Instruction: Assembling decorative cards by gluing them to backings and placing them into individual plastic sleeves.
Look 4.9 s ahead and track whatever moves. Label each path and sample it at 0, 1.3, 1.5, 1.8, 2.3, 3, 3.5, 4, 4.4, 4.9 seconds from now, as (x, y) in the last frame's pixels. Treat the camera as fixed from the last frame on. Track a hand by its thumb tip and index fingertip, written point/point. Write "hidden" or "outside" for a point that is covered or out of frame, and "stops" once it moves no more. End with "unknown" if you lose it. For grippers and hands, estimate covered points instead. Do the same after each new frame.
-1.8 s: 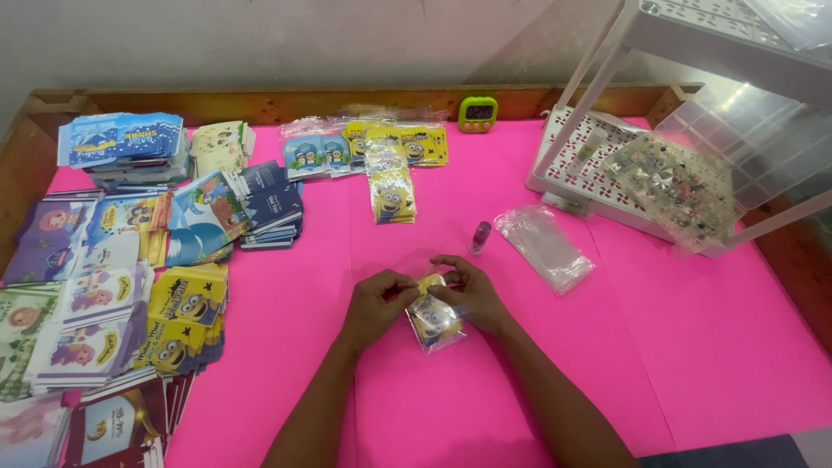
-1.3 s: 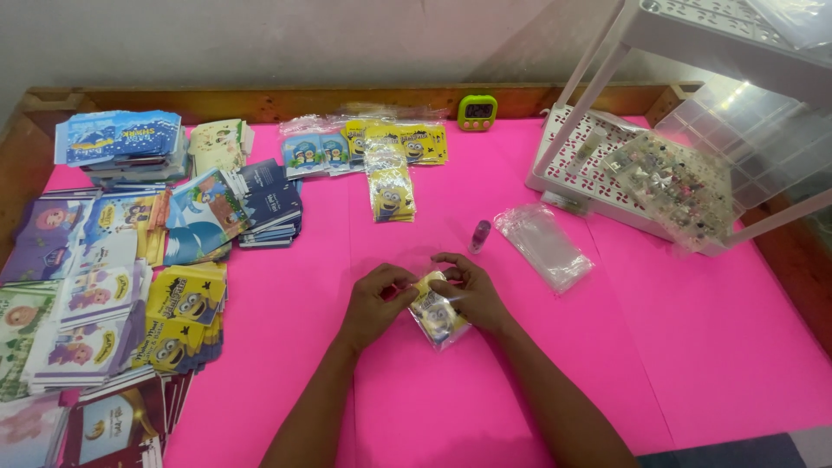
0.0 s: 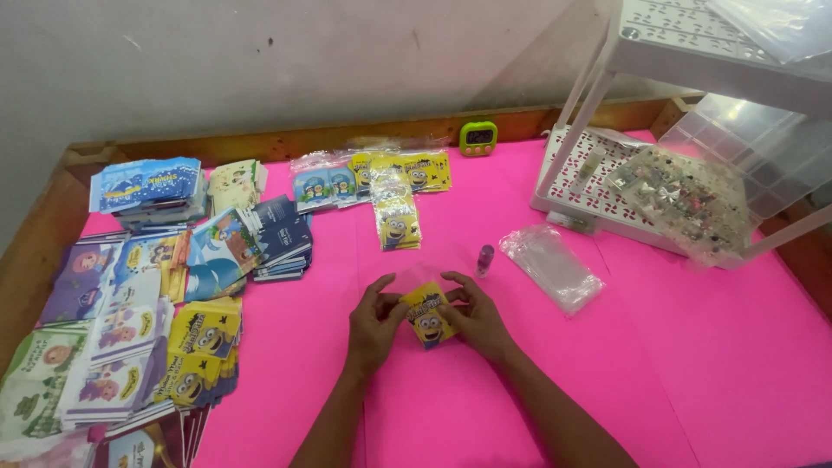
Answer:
yellow Minion card in clear sleeve: (428, 315) (357, 229) stops
yellow Minion card with white back: (198, 351) (198, 351) (198, 351) (198, 351) (197, 339) (333, 298) (434, 317) stops
left hand: (406, 306)/(394, 276) (378, 261)/(370, 249) (376, 262)/(372, 251) (354, 270)/(358, 264) (231, 329)/(232, 321) (310, 307)/(305, 292) (417, 292)/(416, 280) (423, 293)/(426, 297) (422, 288)/(428, 285) (416, 291)/(423, 283)
right hand: (441, 309)/(443, 275) (436, 313)/(429, 297) (436, 314)/(429, 298) (434, 316)/(428, 301) (437, 315)/(432, 299) (489, 275)/(519, 256) (463, 291)/(461, 283) (455, 298)/(455, 295) (476, 280)/(492, 275) (476, 272)/(497, 249)

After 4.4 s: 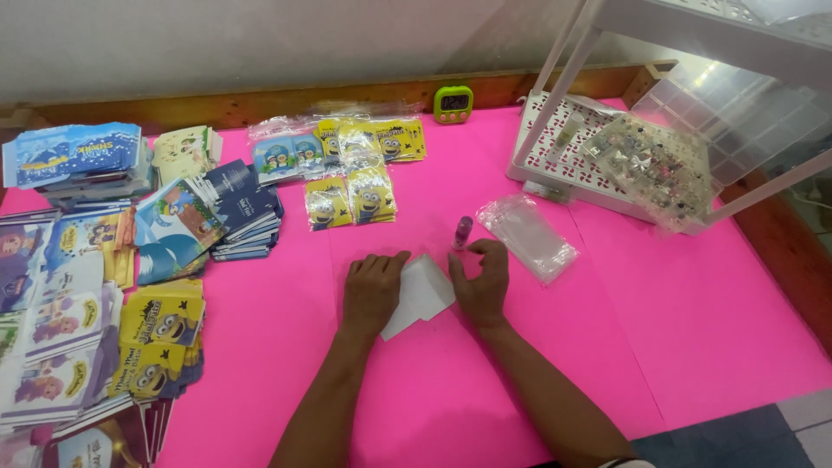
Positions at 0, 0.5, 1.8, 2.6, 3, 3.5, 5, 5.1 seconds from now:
yellow Minion card with white back: (417, 295) (415, 295) (409, 313) (415, 309) (420, 305) (420, 306) (427, 308) (427, 308)
purple glue stick: (462, 234) (462, 232) (420, 269) (428, 256) (450, 242) (452, 248) (474, 291) (474, 292)
left hand: (397, 263)/(404, 259) (391, 266)/(398, 258) (391, 279)/(385, 227) (395, 280)/(397, 235) (400, 280)/(406, 250) (400, 283)/(408, 257) (423, 292)/(427, 279) (423, 293)/(427, 278)
right hand: (453, 253)/(469, 248) (453, 245)/(474, 221) (427, 279)/(426, 253) (432, 260)/(430, 238) (449, 249)/(463, 223) (452, 256)/(459, 227) (473, 300)/(474, 274) (473, 301)/(474, 275)

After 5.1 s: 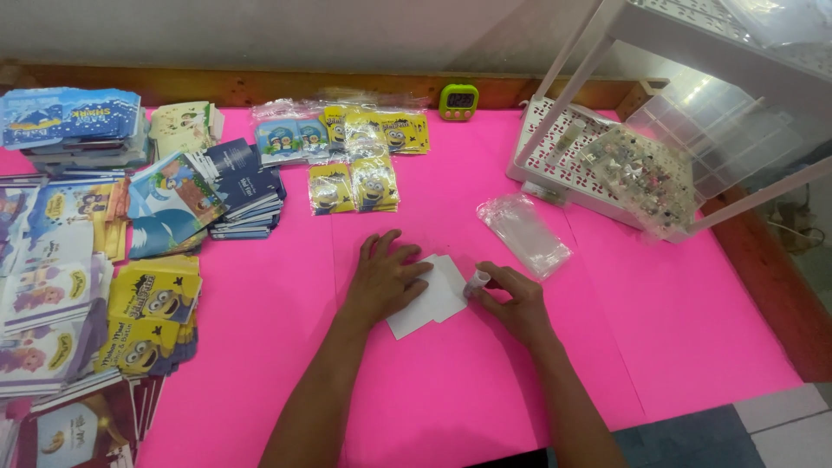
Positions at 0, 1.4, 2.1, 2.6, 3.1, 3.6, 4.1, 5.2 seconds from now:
purple glue stick: (476, 282) (480, 236) stops
left hand: (423, 282)/(428, 268) (423, 279)/(422, 258) (414, 276)/(426, 265) (414, 276)/(428, 264) (415, 281)/(431, 261) (415, 278)/(438, 264) (420, 284)/(445, 278) (403, 283)/(392, 270)
right hand: (474, 291)/(478, 266) (472, 246)/(485, 229) (459, 287)/(454, 276) (451, 282)/(438, 276) (450, 281)/(440, 270) (456, 283)/(445, 272) (455, 284)/(437, 266) (451, 283)/(431, 262)

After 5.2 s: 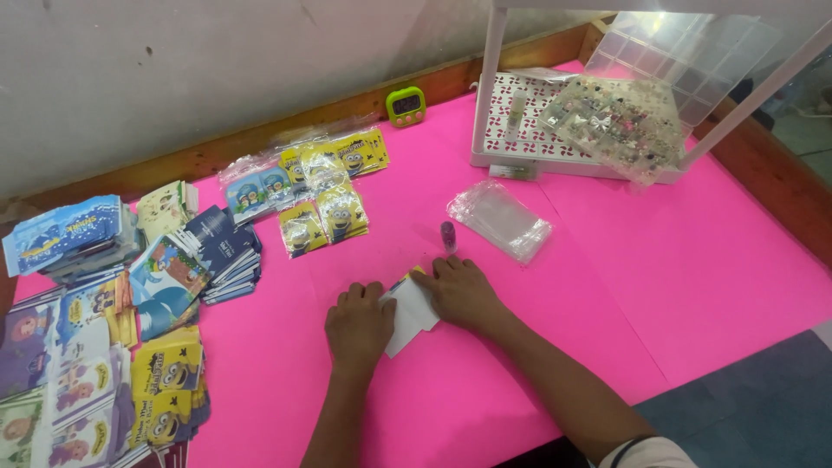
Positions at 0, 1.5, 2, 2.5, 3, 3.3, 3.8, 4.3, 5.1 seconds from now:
yellow Minion card with white back: (410, 312) (424, 299) (422, 305) (423, 306) (423, 304) (421, 304) (417, 292) (412, 294) (409, 288)
clear plastic sleeve: hidden hidden hidden hidden hidden hidden hidden (488, 213) (445, 236)
left hand: (390, 301)/(377, 291) (405, 309)/(406, 291) (416, 321)/(414, 279) (427, 323)/(415, 276) (437, 325)/(416, 272) (439, 324)/(417, 274) (403, 287)/(401, 282) (392, 293)/(396, 280) (389, 290)/(400, 287)
right hand: (437, 289)/(414, 273) (447, 282)/(426, 261) (434, 294)/(424, 275) (430, 296)/(424, 276) (422, 305)/(421, 283) (424, 303)/(421, 284) (433, 288)/(425, 264) (503, 225)/(507, 217) (456, 252)/(458, 251)

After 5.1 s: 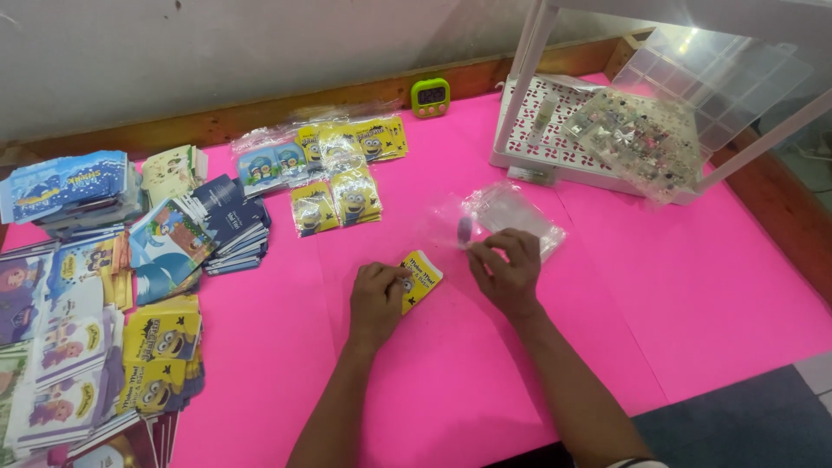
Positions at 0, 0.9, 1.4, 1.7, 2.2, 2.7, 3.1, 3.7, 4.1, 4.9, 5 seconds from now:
yellow Minion card with white back: (417, 279) (414, 287) (409, 281) (411, 281) (394, 257) (387, 259) (381, 284) (378, 297) (386, 307) (392, 320) (393, 320)
clear plastic sleeve: (462, 231) (430, 289) (434, 319) (437, 318) (434, 315) (432, 321) (436, 329) (439, 334) (446, 334) (439, 340) (440, 340)
left hand: (397, 280)/(409, 278) (409, 287)/(404, 286) (410, 283)/(403, 283) (408, 279)/(405, 285) (377, 274)/(365, 239) (379, 281)/(357, 233) (383, 280)/(379, 280) (393, 294)/(380, 289) (398, 305)/(387, 299) (407, 315)/(399, 314) (405, 309)/(402, 313)
right hand: (472, 248)/(474, 247) (450, 304)/(431, 263) (422, 298)/(417, 278) (425, 294)/(421, 275) (425, 297)/(422, 271) (424, 301)/(421, 278) (427, 309)/(420, 288) (428, 312)/(417, 294) (428, 315)/(418, 300) (420, 314)/(408, 294) (417, 313)/(407, 295)

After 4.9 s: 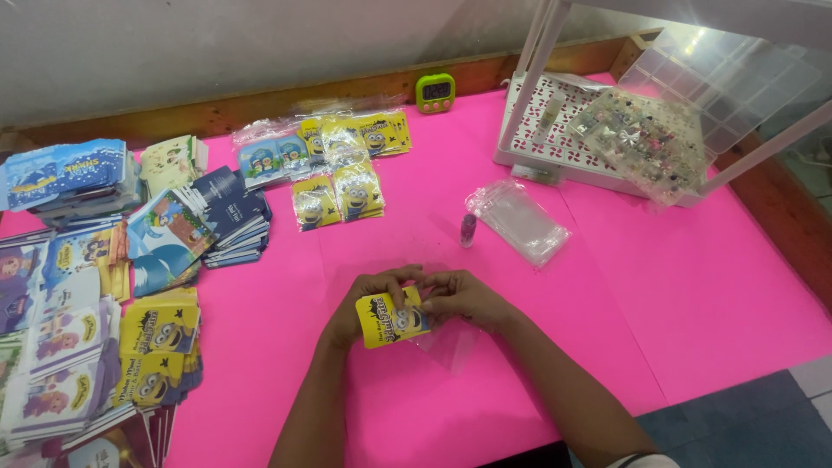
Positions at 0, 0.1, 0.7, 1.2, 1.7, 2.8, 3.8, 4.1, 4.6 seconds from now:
yellow Minion card with white back: (393, 316) (394, 316) (401, 269) (398, 275) (403, 276) (417, 275) (424, 284) (427, 283) (431, 296)
clear plastic sleeve: (439, 337) (441, 337) (432, 319) stops
left hand: (408, 311)/(400, 310) (407, 305)/(403, 309) (387, 269)/(381, 240) (387, 270)/(374, 233) (385, 264)/(391, 243) (391, 264)/(389, 239) (399, 275)/(400, 258) (411, 279)/(404, 256) (411, 278)/(410, 274)
right hand: (421, 310)/(409, 290) (418, 309)/(408, 291) (423, 281)/(426, 267) (422, 284)/(423, 269) (425, 299)/(417, 270) (426, 292)/(430, 239) (425, 303)/(431, 239) (427, 296)/(433, 239) (428, 300)/(427, 258)

